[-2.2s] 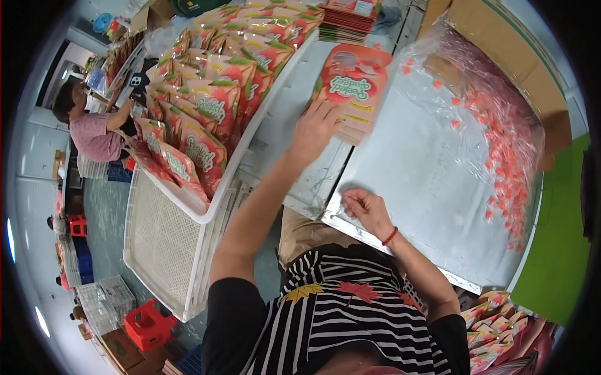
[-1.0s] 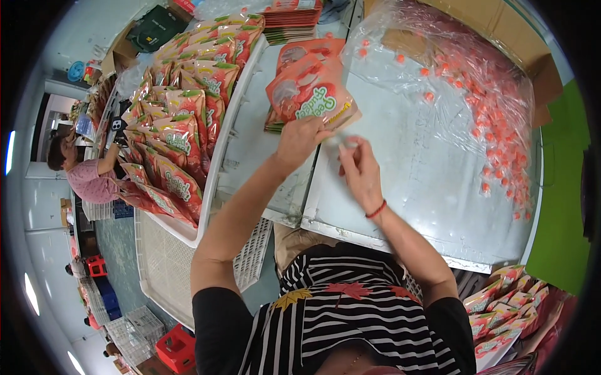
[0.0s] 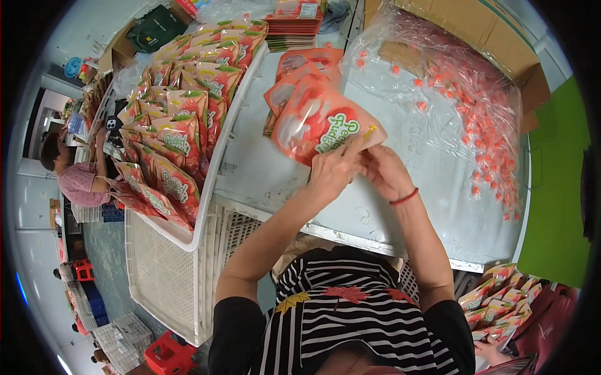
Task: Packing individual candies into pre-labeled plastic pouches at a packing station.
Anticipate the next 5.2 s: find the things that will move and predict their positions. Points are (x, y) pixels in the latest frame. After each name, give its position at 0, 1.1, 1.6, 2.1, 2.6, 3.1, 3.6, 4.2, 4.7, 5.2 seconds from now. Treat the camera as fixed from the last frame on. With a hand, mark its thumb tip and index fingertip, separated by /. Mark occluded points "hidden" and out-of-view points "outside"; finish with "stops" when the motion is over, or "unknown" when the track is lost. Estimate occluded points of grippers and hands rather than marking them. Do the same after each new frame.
red Peeled Fudge pouch: (324, 124) (363, 180) (347, 172) (315, 172) (297, 171) (291, 174) (279, 168) (288, 160) stops
bunch of wrapped red candies: hidden hidden hidden (453, 138) (418, 164) (415, 163) (407, 163) (372, 164) (384, 171) (384, 171)
bunch of wrapped red candies: hidden hidden hidden hidden hidden hidden hidden hidden (479, 143) (443, 160)
left hand: (350, 157)/(360, 136) (372, 216)/(401, 170) (355, 189)/(367, 156) (329, 183)/(311, 142) (306, 184)/(277, 145) (302, 186)/(273, 149) (290, 182)/(258, 145) (296, 179)/(271, 141) stops
right hand: (363, 148)/(352, 151) (403, 168)/(379, 148) (408, 174)/(397, 167) (439, 135)/(452, 127) (491, 176)/(483, 167) (459, 167)/(452, 157) (449, 152)/(438, 137) (341, 172)/(348, 153) (464, 136)/(473, 127) (492, 147)/(481, 137)

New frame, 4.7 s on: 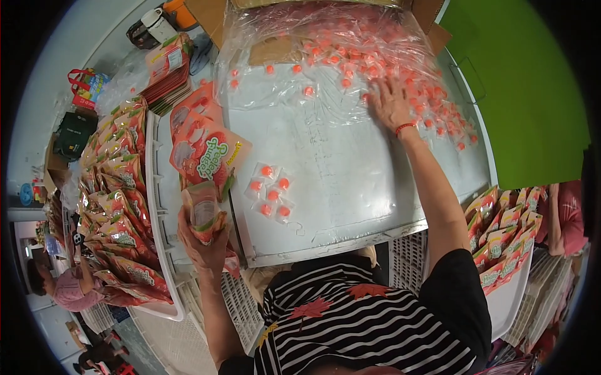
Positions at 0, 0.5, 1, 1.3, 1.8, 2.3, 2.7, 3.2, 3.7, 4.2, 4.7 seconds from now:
red Peeled Fudge pouch: (206, 214) (204, 216) (203, 219) (202, 216) (205, 214) (208, 210) (204, 214) (204, 213) (238, 207) (232, 204) (238, 205)
bunch of wrapped red candies: (387, 92) (352, 132) (352, 132) (349, 131) (300, 166) (302, 174) (302, 174) (302, 174) (302, 174) hidden hidden
bunch of wrapped red candies: hidden hidden hidden hidden hidden (402, 116) (384, 140) (377, 131) (336, 162) (271, 141) (288, 152)
left hand: (221, 228)/(182, 208) (224, 227)/(184, 208) (224, 230)/(183, 211) (220, 228)/(182, 209) (227, 226)/(187, 206) (229, 223)/(189, 202) (224, 227)/(185, 206) (224, 226)/(185, 206) (263, 215)/(218, 191) (272, 201)/(224, 177) (271, 205)/(233, 179)
right hand: (371, 92)/(378, 78) (407, 87)/(390, 84) (379, 88)/(369, 85) (348, 101)/(346, 95) (291, 172)/(290, 149) (392, 119)/(398, 105) (449, 127)/(436, 120) (359, 148)/(366, 120) (322, 165)/(327, 161) (246, 143)/(256, 145) (266, 157)/(275, 158)

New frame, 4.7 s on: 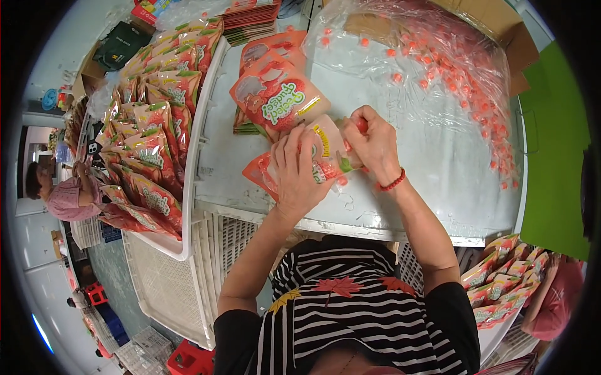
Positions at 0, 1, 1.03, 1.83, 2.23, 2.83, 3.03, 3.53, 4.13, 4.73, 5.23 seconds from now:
red Peeled Fudge pouch: (300, 159) (256, 132) (249, 134) (283, 142) (287, 135) (294, 139) (291, 139) (309, 145) (331, 120) (197, 133) (195, 178)
bunch of wrapped red candies: (340, 158) (340, 158) (340, 158) (366, 127) (347, 103) (324, 100) (332, 106) (352, 121) (370, 135) stops
left hand: (331, 171)/(310, 130) (312, 151)/(231, 113) (305, 152)/(220, 120) (320, 157)/(265, 121) (327, 149)/(280, 111) (332, 144)/(300, 99) (333, 144)/(311, 100) (343, 162)/(333, 113) (359, 149)/(297, 82) (183, 139)/(151, 126) (206, 189)/(161, 177)
right hand: (347, 122)/(354, 126) (338, 140)/(340, 106) (330, 158)/(334, 122) (356, 106)/(353, 112) (365, 77)/(345, 72) (347, 83)/(324, 91) (337, 100)/(331, 96) (366, 135)/(369, 119) (402, 120)/(396, 110) (352, 230)/(348, 203) (303, 167)/(295, 146)

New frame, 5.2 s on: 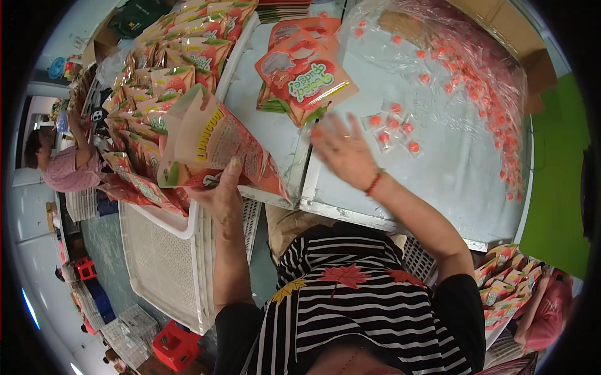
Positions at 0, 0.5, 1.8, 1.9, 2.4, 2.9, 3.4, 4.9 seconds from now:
red Peeled Fudge pouch: (218, 148) (276, 139) (346, 108) (344, 112) (338, 124) (343, 128) (353, 136) (365, 133)
bunch of wrapped red candies: (393, 128) (394, 125) (398, 81) (394, 87) (390, 124) hidden hidden hidden
left hand: (229, 160)/(178, 144) (312, 170)/(229, 118) (380, 134)/(338, 84) (377, 134)/(343, 88) (373, 144)/(356, 97) (373, 155)/(363, 104) (392, 170)/(369, 98) (391, 163)/(344, 88)
right hand: (325, 152)/(320, 129) (374, 147)/(382, 121) (421, 51)/(414, 68) (401, 66)/(393, 74) (404, 126)/(403, 117) (414, 145)/(410, 137) (397, 141)/(386, 123) (381, 103)/(388, 104)

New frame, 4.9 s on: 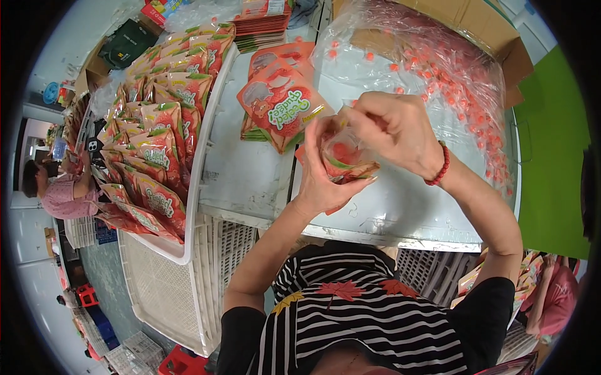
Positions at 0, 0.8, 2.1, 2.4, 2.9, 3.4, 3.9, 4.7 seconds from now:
red Peeled Fudge pouch: (340, 155) (336, 145) (303, 143) (337, 183) (335, 201) (328, 182) (332, 195) (323, 189)
left hand: (369, 180)/(316, 115) (363, 176)/(307, 115) (349, 166)/(283, 129) (326, 169)/(297, 119) (330, 172)/(332, 178) (304, 168)/(312, 174) (317, 173)/(322, 162) (314, 169)/(317, 162)
right hand: (348, 126)/(356, 126) (368, 104)/(354, 123) (326, 176)/(332, 158) (365, 185)/(362, 176) (361, 229)/(371, 208) (365, 199)/(375, 189) (349, 177)/(355, 151) (371, 181)/(377, 168)

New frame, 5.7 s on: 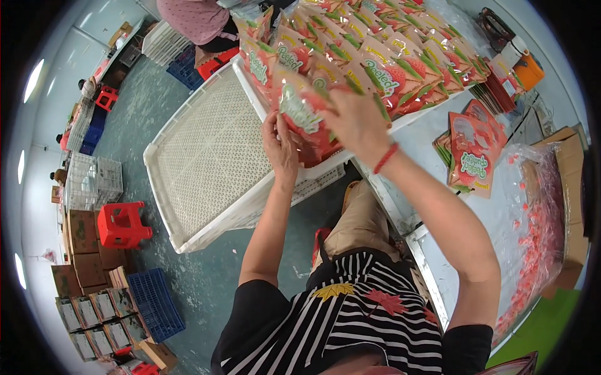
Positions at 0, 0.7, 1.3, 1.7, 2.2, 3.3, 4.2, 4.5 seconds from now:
red Peeled Fudge pouch: (305, 111) (291, 122) (322, 108) stops
red Peeled Fudge pouch: (472, 155) (472, 155) (475, 153) (470, 147) (479, 194) (475, 204) (486, 250) (468, 242)
left hand: (279, 120)/(279, 115) (273, 117)/(270, 120) (467, 193)/(478, 183) (469, 177)/(469, 175) (476, 226)/(475, 222) (469, 236)/(483, 231) (463, 288)/(498, 272) (458, 276)/(490, 264)
right hand: (314, 119)/(332, 114) (299, 125)/(312, 110) (430, 242)/(432, 234) (448, 242)/(445, 238) (479, 234)/(473, 236) (472, 246)/(475, 241) (489, 270)/(494, 251) (477, 254)/(473, 238)

